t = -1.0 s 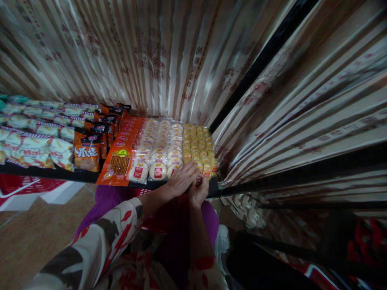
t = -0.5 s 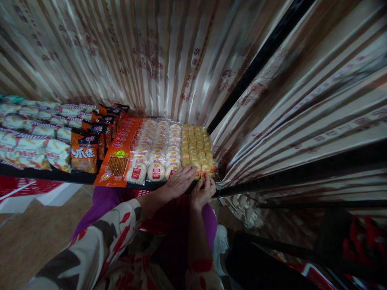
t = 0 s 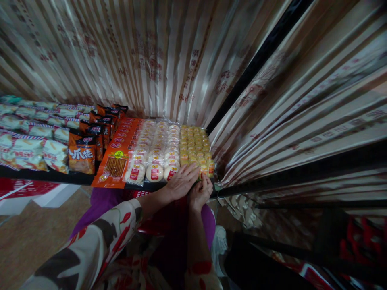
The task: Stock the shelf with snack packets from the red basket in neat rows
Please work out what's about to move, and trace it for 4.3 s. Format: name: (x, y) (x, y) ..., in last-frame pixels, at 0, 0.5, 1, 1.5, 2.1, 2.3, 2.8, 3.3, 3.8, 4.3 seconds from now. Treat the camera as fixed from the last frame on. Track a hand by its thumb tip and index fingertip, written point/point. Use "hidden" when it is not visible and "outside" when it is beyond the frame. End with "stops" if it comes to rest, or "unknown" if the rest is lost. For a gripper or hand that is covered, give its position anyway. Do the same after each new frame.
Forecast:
left hand: (194, 181)/(200, 173) (196, 181)/(204, 176) (197, 182)/(204, 175) (197, 182)/(204, 175) (199, 182)/(204, 175) (199, 182)/(204, 175) (200, 184)/(206, 176) (187, 190)/(194, 183) (162, 197)/(167, 186) (159, 192)/(163, 181)
right hand: (202, 182)/(201, 174) (211, 182)/(212, 174) (208, 177)/(208, 171) (210, 175)/(210, 167) (209, 174)/(208, 168) (209, 174)/(207, 169) (210, 174)/(209, 169) (204, 181)/(202, 174) (174, 190)/(171, 179) (170, 188)/(167, 178)

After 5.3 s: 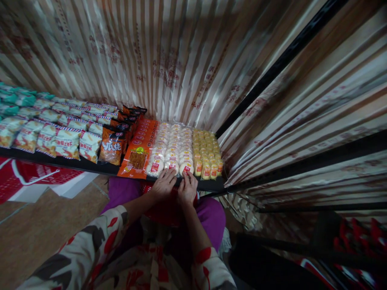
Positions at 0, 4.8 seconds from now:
left hand: (175, 184)/(177, 178) (165, 206)/(162, 199)
right hand: (185, 181)/(183, 172) (171, 197)/(171, 194)

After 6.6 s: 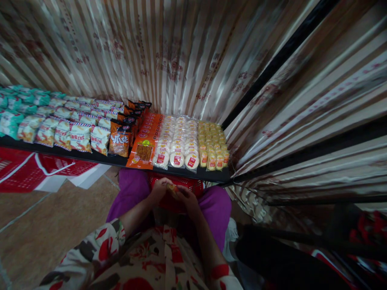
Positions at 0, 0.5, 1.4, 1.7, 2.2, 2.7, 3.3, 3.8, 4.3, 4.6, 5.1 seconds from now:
small yellow snack packet: (172, 189) (176, 188) (196, 177) (210, 175) (226, 168) (228, 165) (229, 162) stops
left hand: (168, 187)/(172, 185) (171, 185)/(177, 184) (193, 177)/(197, 171) (205, 173)/(210, 167) (217, 172)/(224, 161) (220, 171)/(224, 166) (215, 173)/(222, 167) stops
right hand: (177, 192)/(176, 188) (176, 194)/(177, 188) (195, 183)/(199, 177) (209, 178)/(212, 173) (225, 173)/(231, 170) (227, 169)/(233, 165) (228, 166)/(232, 166) (228, 166)/(228, 165) (227, 168)/(227, 164) stops

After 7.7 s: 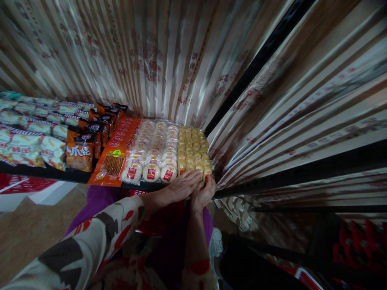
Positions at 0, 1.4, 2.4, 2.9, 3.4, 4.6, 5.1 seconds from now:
right hand: (204, 183)/(207, 175) (217, 162)/(211, 157) unknown

